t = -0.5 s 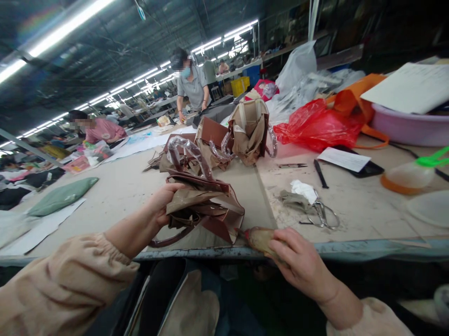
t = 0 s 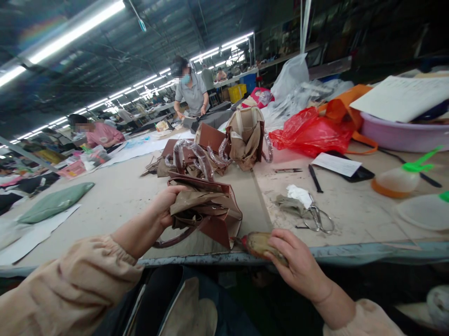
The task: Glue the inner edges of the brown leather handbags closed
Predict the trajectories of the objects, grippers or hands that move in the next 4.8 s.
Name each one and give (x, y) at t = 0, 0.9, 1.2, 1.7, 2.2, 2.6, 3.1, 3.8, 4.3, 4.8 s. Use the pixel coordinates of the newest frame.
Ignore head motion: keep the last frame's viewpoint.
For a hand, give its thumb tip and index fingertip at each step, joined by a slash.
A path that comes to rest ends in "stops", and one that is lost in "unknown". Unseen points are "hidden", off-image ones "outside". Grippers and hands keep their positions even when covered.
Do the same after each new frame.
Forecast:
brown leather handbag: (207, 211) (211, 208) (208, 208) (206, 211) (210, 209) (215, 208) (219, 209) stops
amber glue bottle with red nozzle: (263, 245) (267, 238) (267, 240) (261, 245) (268, 236) (269, 233) (271, 238) (272, 234) (268, 236) (274, 232)
left hand: (195, 192)/(209, 193) (199, 187)/(210, 187) (195, 191)/(207, 191) (191, 194)/(202, 193) (197, 191)/(207, 189) (206, 184)/(213, 186) (211, 181)/(219, 183) stops
right hand: (270, 252)/(266, 245) (274, 245)/(271, 239) (274, 243)/(272, 236) (267, 253)/(264, 246) (273, 245)/(270, 238) (275, 241)/(272, 236) (279, 242)/(276, 233) (284, 244)/(276, 239) (284, 249)/(269, 245) (281, 241)/(277, 233)

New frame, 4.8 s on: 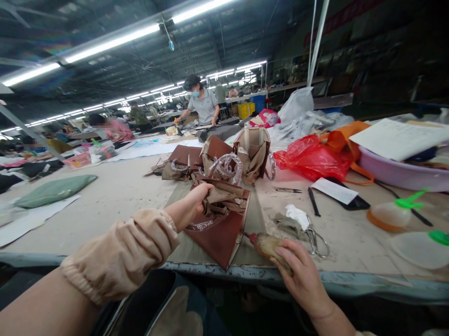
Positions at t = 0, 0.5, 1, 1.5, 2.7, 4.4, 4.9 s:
brown leather handbag: (219, 220) (220, 222) (218, 221) (218, 226) (218, 231) (214, 233) (214, 232)
amber glue bottle with red nozzle: (271, 248) (276, 247) (283, 236) (284, 247) (303, 227) (307, 233) (302, 234)
left hand: (218, 190)/(225, 192) (219, 190)/(226, 191) (217, 190)/(225, 192) (219, 193)/(226, 193) (218, 196)/(226, 199) (216, 199)/(225, 201) (214, 198)/(221, 199)
right hand: (277, 258)/(274, 250) (285, 260)/(274, 253) (290, 250)/(283, 241) (283, 254)/(278, 246) (294, 235)/(297, 225) (301, 224)/(299, 223) (300, 224)/(295, 223)

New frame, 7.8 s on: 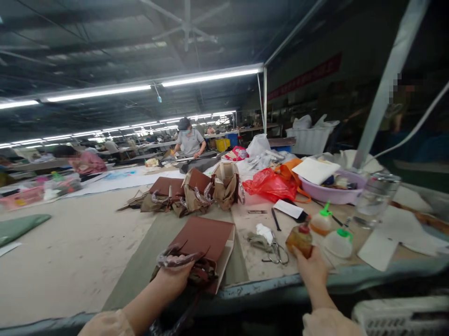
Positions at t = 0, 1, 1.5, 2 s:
brown leather handbag: (200, 250) (195, 257) (196, 260) (196, 262)
left hand: (185, 269)/(200, 256) (188, 277)/(194, 268) unknown
right hand: (294, 245)/(303, 248) (190, 287)/(183, 289) unknown

